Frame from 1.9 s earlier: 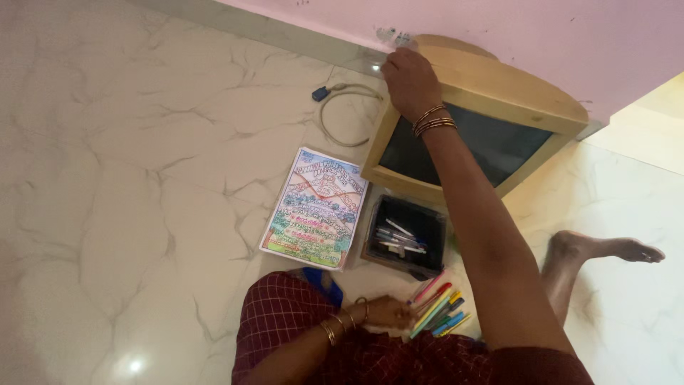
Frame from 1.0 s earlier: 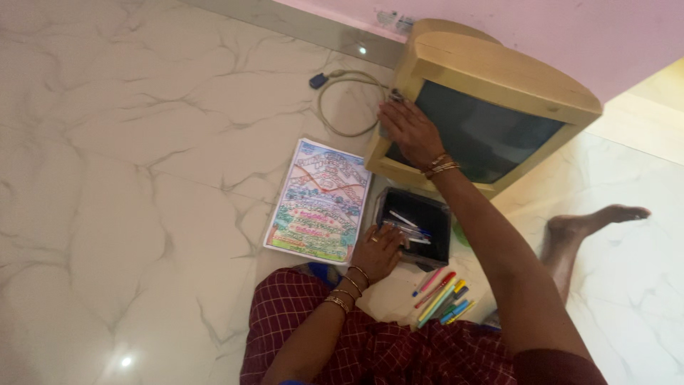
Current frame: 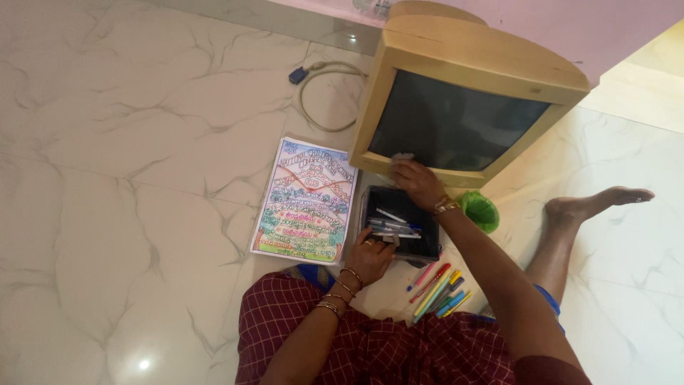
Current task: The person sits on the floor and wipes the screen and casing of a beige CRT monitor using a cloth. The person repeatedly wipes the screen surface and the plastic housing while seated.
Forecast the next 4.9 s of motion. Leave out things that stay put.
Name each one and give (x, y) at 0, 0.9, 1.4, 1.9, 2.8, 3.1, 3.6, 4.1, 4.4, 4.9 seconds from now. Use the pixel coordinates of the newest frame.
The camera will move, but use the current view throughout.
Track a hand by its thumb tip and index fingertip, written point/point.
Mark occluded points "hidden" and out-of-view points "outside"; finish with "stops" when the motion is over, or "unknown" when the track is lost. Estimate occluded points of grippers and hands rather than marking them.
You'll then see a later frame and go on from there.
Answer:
small grey cloth: (402, 159) (470, 65) (441, 61) (532, 76) (522, 126) (522, 140) (477, 179) (454, 184) (429, 178) (398, 172)
left hand: (392, 256)/(393, 247) (388, 257)/(389, 246) (395, 262)/(375, 255) (397, 263)/(378, 249) (401, 248)/(384, 237) (400, 251)/(385, 240) (402, 253)/(386, 241) (402, 255)/(385, 244) stops
right hand: (398, 184)/(392, 175) (477, 64)/(483, 48) (440, 76)/(451, 58) (516, 83)/(546, 66) (508, 136)/(548, 122) (518, 149)/(536, 137) (469, 189)/(476, 177) (454, 190)/(460, 187) (427, 188)/(435, 181) (403, 178)/(399, 171)

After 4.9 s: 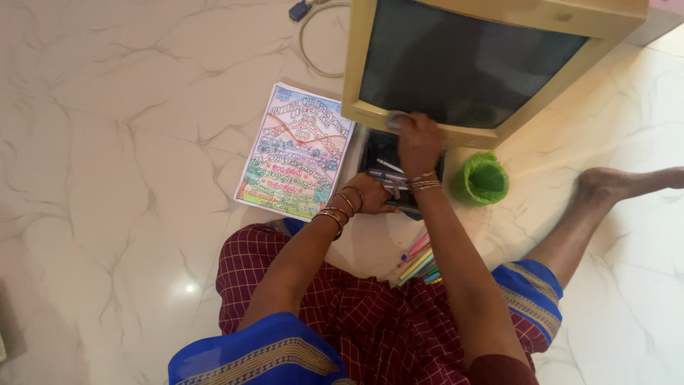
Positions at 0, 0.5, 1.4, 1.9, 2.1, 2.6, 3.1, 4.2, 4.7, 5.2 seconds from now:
small grey cloth: (398, 120) (381, 122) (356, 79) (427, 34) (547, 52) (433, 74) (417, 99) (462, 121) (507, 87) (504, 54)
right hand: (404, 127)/(400, 119) (380, 136)/(374, 127) (356, 107)/(350, 78) (411, 69)/(434, 30) (499, 66)/(555, 45) (407, 106)/(426, 70) (408, 124)/(410, 95) (434, 144)/(463, 122) (466, 105)/(514, 82) (444, 83)/(495, 47)

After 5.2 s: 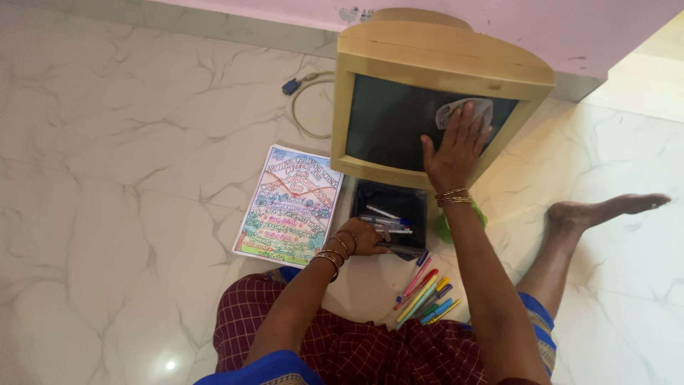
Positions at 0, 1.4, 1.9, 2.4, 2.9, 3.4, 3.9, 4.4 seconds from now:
small grey cloth: (463, 113) (406, 100) (363, 102) (369, 160) (341, 111) (377, 79) (457, 90) (517, 100)
right hand: (418, 137)/(455, 108) (384, 143)/(392, 104) (355, 148)/(355, 105) (367, 192)/(359, 165) (339, 148)/(332, 116) (358, 117)/(367, 82) (413, 119)/(451, 85) (461, 112)/(514, 92)

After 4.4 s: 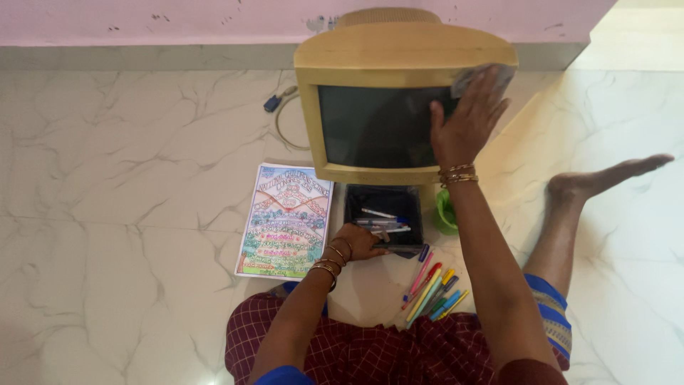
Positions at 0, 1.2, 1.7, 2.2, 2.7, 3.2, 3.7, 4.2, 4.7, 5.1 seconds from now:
small grey cloth: (481, 80) (443, 176) (398, 180) (331, 181) (293, 145) (319, 58) (320, 56) (471, 54) (330, 53) (312, 58)
right hand: (429, 102)/(477, 73) (420, 170)/(452, 173) (406, 186)/(402, 180) (342, 182)/(338, 177) (308, 152)/(295, 140) (329, 70)/(321, 53) (309, 90)/(319, 56) (434, 103)/(476, 49) (310, 111)/(333, 53) (302, 112)/(313, 54)

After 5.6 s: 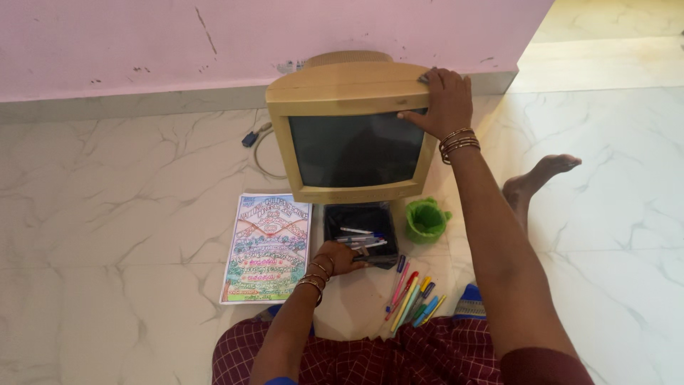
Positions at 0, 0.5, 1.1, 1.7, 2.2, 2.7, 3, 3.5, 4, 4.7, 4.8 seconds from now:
small grey cloth: (425, 78) (340, 82) (312, 81) (349, 84) (338, 86) (436, 107) (424, 159) (418, 174) (411, 186) (371, 191) (376, 190)
right hand: (399, 119)/(427, 74) (325, 131)/(341, 83) (301, 136)/(302, 81) (328, 148)/(346, 89) (320, 141)/(335, 92) (413, 131)/(433, 110) (418, 170)/(435, 148) (424, 177)/(428, 173) (423, 189)/(424, 182) (374, 195)/(374, 191) (376, 192)/(375, 187)

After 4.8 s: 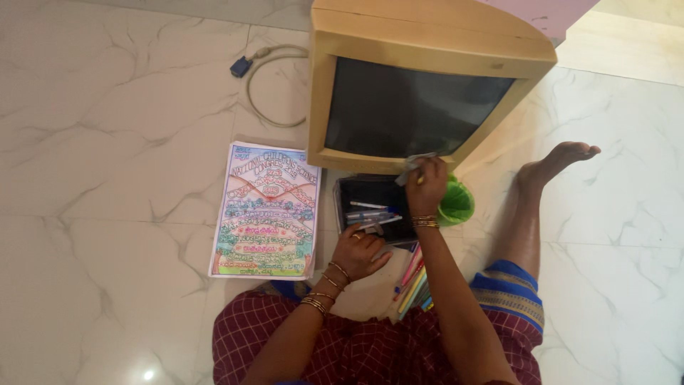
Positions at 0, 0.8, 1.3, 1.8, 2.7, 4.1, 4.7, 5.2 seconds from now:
small grey cloth: (415, 166) (328, 164) (309, 148) (306, 87) (338, 17) (493, 35) (387, 21) (496, 35)
right hand: (414, 168)/(414, 163) (342, 177)/(329, 165) (318, 165)/(307, 152) (321, 113)/(307, 99) (322, 40)/(345, 9) (502, 33)/(495, 36) (386, 27)/(394, 19) (512, 21)/(494, 32)

